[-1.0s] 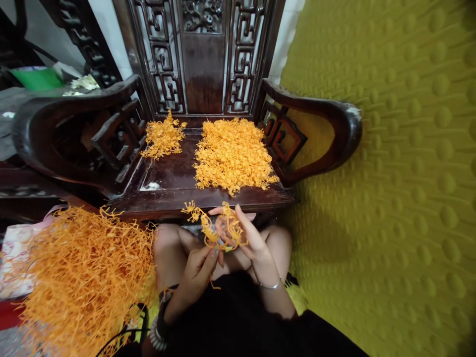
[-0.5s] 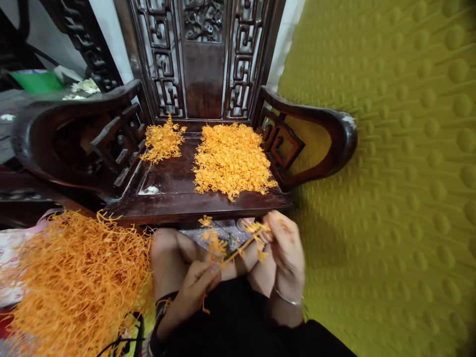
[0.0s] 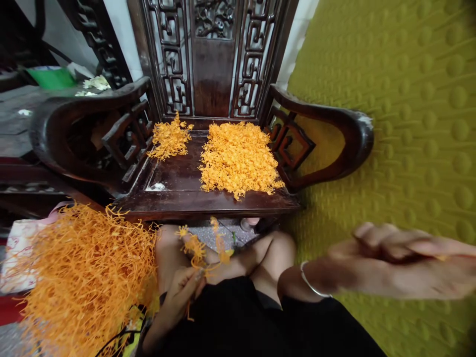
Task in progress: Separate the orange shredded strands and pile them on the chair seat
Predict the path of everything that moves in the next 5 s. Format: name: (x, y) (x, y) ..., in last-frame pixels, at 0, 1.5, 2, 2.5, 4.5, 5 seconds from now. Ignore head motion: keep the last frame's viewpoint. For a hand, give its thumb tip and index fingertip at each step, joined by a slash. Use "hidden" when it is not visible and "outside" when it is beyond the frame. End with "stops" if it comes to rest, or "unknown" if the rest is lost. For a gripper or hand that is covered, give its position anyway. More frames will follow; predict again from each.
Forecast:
orange branching strand: (198, 253) (223, 290) (203, 283) (173, 232) (223, 272) (130, 243)
left hand: (202, 262)/(195, 292) (209, 287)/(191, 300) (190, 274)/(180, 293) (164, 250)/(167, 278) (209, 299)/(194, 315) (144, 280)/(139, 275)

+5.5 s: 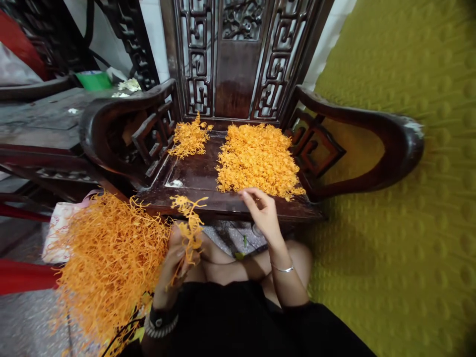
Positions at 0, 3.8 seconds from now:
orange branching strand: (190, 226) (191, 238)
left hand: (185, 249)/(183, 267) (191, 263)/(194, 287)

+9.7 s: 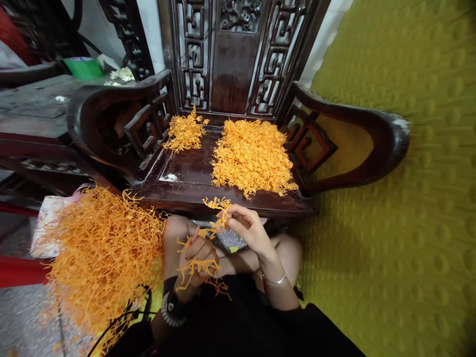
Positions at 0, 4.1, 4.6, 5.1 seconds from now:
orange branching strand: (205, 253) (209, 262) (223, 275) (190, 266)
right hand: (226, 222)/(219, 216) (236, 206)/(218, 217) (280, 217)/(274, 228) (277, 173)/(272, 167)

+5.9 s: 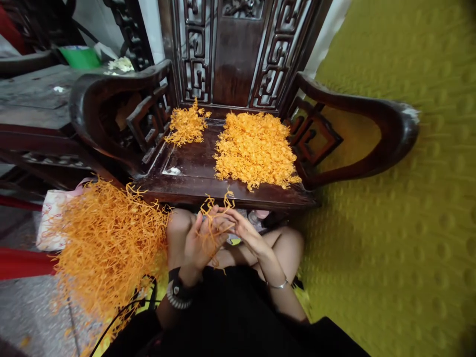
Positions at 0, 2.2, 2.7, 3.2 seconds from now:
bushy bunch of orange strands: (187, 125) (199, 124) (180, 81) (175, 92)
right hand: (236, 226)/(222, 211) (188, 109)/(190, 108) (175, 38)/(181, 46) (172, 19)/(176, 41)

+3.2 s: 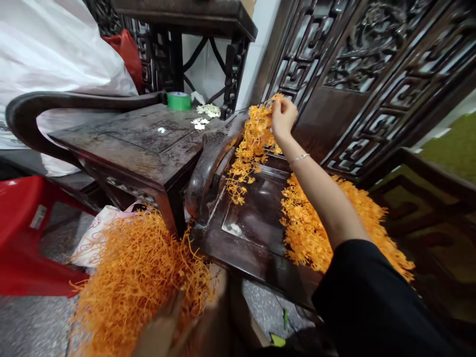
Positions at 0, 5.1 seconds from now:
bushy bunch of orange strands: (251, 147) outside
right hand: (281, 91)/(270, 105) outside

